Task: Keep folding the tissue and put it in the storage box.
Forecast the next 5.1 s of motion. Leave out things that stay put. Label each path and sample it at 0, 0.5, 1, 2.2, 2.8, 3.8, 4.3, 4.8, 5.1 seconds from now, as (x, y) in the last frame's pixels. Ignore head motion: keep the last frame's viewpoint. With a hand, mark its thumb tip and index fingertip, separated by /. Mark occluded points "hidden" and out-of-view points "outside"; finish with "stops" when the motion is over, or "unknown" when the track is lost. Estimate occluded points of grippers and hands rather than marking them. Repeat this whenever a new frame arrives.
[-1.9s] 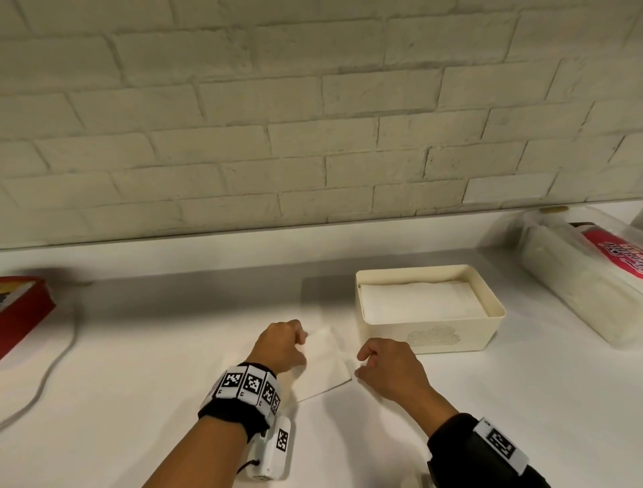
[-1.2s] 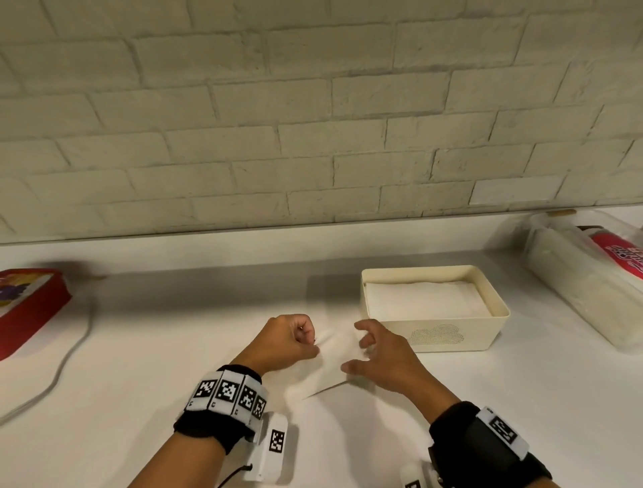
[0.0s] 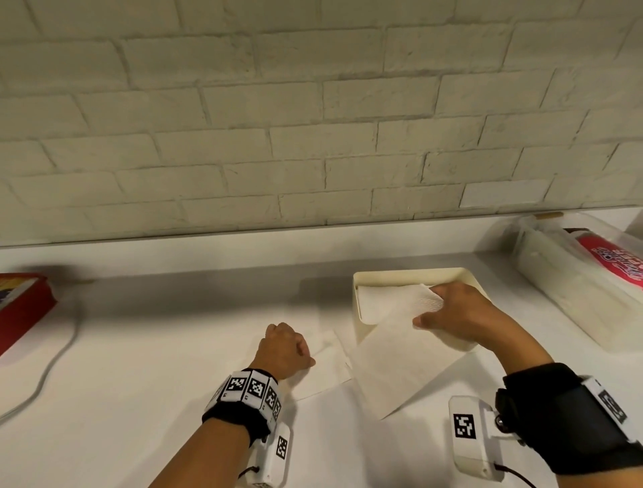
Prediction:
white folded tissue: (404, 352) (405, 351) (419, 337) (381, 322) (392, 320) (414, 329) (412, 324) (408, 324) (408, 330)
white folded tissue: (320, 370) (322, 366) (313, 342) (368, 328) (388, 326) (411, 334) stops
white folded tissue: hidden hidden hidden hidden (314, 372) (343, 294) (390, 304) (405, 321) (407, 329)
left hand: (317, 359)/(309, 360) (303, 347)/(306, 332) (310, 326)/(313, 310) (389, 286)/(379, 290) (327, 313)/(320, 308) (338, 289)/(335, 269) (402, 276)/(415, 276) (402, 259)/(429, 265) (426, 278)/(433, 263)
right hand: (411, 319)/(417, 312) (412, 319)/(420, 308) (424, 299)/(432, 300) (384, 247)/(382, 286) (408, 258)/(410, 266) (422, 285)/(421, 283) (416, 284)/(414, 271) (408, 271)/(413, 260) (406, 270)/(412, 261)

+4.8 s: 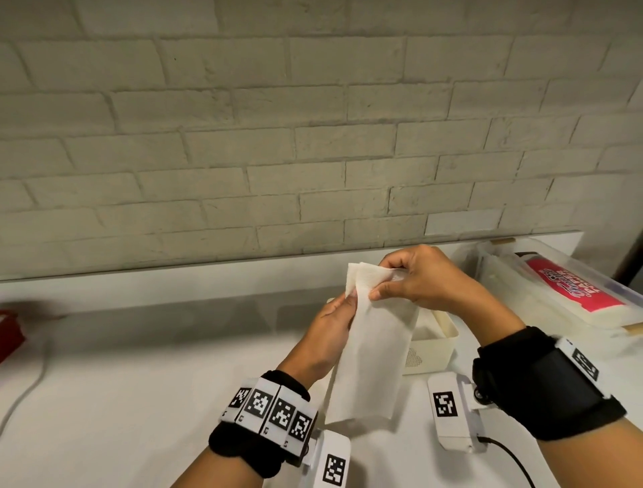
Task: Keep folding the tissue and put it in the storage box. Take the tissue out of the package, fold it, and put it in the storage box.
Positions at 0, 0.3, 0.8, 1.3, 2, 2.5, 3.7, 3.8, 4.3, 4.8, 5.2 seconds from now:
white folded tissue: (372, 344) (372, 350) (411, 330) (393, 300) (392, 326) (411, 324) (385, 321) stops
white folded tissue: (370, 347) (370, 352) (406, 333) (390, 304) hidden hidden hidden hidden hidden hidden hidden
white folded tissue: (362, 340) (364, 347) (407, 333) (395, 304) hidden hidden hidden hidden hidden hidden hidden
thick stack of white tissues: (530, 302) (530, 302) (530, 302) (530, 302) (530, 302) (530, 302) (530, 302) (540, 305) (553, 297) (597, 288) (572, 332)
left hand: (362, 284)/(385, 289) (384, 301)/(389, 287) (405, 311)/(409, 303) (344, 286)/(327, 274) (345, 312)/(343, 313) (373, 301)/(371, 300) (531, 310)/(546, 287) (531, 313)/(545, 284) (544, 306)/(545, 272) (579, 287)/(578, 246) (564, 344)/(559, 316)
right hand: (368, 295)/(371, 285) (366, 295)/(372, 286) (400, 275)/(390, 253) (445, 281)/(434, 250) (426, 324)/(427, 304) (451, 303)/(446, 288) (566, 305)/(566, 298) (566, 304)/(566, 298) (557, 281)/(570, 271) (585, 264)/(570, 246) (600, 325)/(587, 254)

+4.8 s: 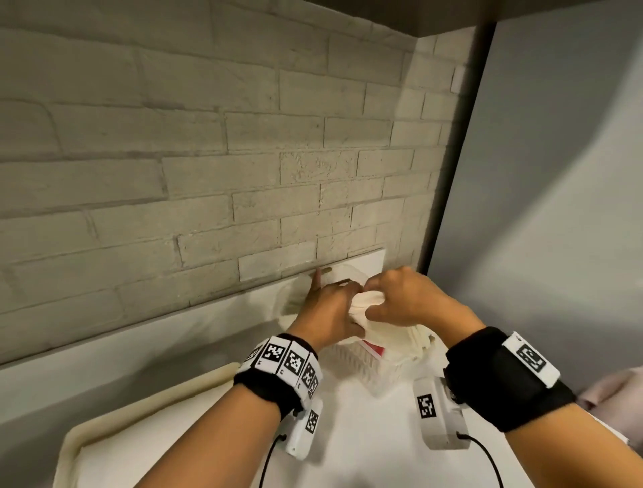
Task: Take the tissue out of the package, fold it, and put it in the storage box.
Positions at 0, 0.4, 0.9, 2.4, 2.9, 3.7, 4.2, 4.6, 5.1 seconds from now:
thick stack of white tissues: (380, 327) (349, 400) outside outside stops
thin bunch of white tissues: hidden hidden hidden outside outside (145, 479) (166, 426) (167, 439) (155, 446)
left hand: (367, 327)/(363, 283) (345, 424)/(338, 389) outside outside outside outside (108, 450)/(108, 400) (113, 480)/(111, 429) (105, 464)/(102, 454)
right hand: (364, 308)/(354, 287) (365, 403)/(351, 312) outside outside outside (227, 393)/(233, 340) (229, 368)/(214, 363) (227, 387)/(218, 382) (194, 439)/(189, 406)

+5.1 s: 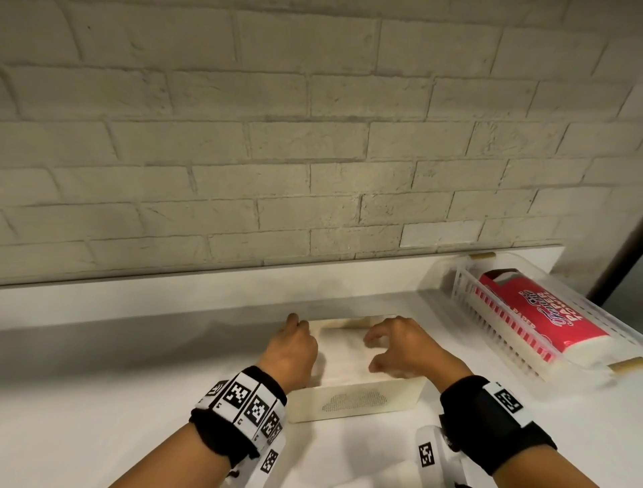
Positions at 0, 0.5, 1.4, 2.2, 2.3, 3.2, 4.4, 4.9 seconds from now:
left hand: (308, 356)/(302, 349) (336, 378)/(328, 356) (308, 361)/(321, 360) (304, 378)/(292, 363) (302, 378)/(295, 354) outside outside outside
right hand: (369, 364)/(363, 337) (340, 378)/(337, 365) (383, 367)/(376, 370) (412, 362)/(383, 347) (412, 364)/(379, 343) outside/(433, 474) outside/(422, 466) outside/(414, 447)

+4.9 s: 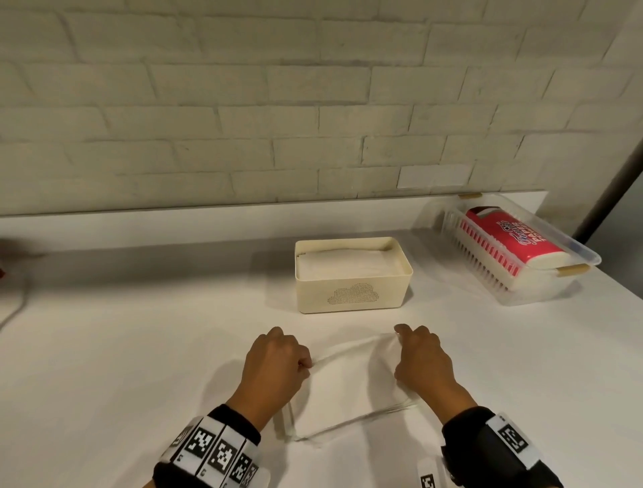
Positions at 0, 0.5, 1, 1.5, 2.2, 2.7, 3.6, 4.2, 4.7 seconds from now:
thin bunch of white tissues: (349, 377) (348, 379) (355, 282) (353, 261) stops
left hand: (303, 407)/(310, 385) (312, 370)/(316, 360) (306, 274)/(293, 252) (310, 252)/(311, 250) (305, 255)/(303, 253) (305, 255)/(307, 250) (325, 373)/(322, 357) (323, 376)/(325, 354) (318, 382)/(329, 384)
right hand: (405, 360)/(397, 323) (396, 355)/(384, 355) (399, 275)/(408, 253) (387, 249)/(382, 241) (391, 254)/(385, 243) (392, 255)/(389, 245) (392, 367)/(388, 319) (390, 360)/(412, 363) (392, 380)/(385, 340)

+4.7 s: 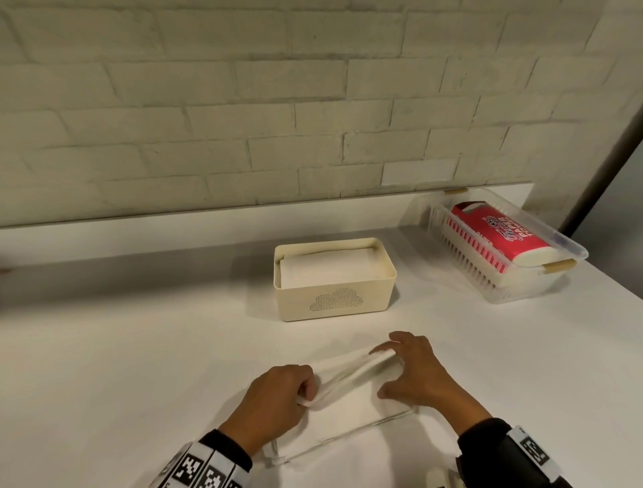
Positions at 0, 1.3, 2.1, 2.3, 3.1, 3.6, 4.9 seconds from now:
thin bunch of white tissues: (344, 382) (335, 376) (333, 379) (335, 380) (325, 370) (339, 295) (335, 270)
left hand: (299, 397)/(309, 400) (295, 375)/(292, 365) (283, 380)/(284, 378) (283, 380)/(288, 381) (304, 365)/(302, 314) (288, 293)/(283, 265) (283, 267)/(286, 262)
right hand: (376, 390)/(369, 347) (374, 361)/(379, 340) (319, 418)/(314, 405) (312, 418)/(313, 421) (324, 375)/(317, 307) (376, 290)/(379, 286) (376, 257)/(369, 239)

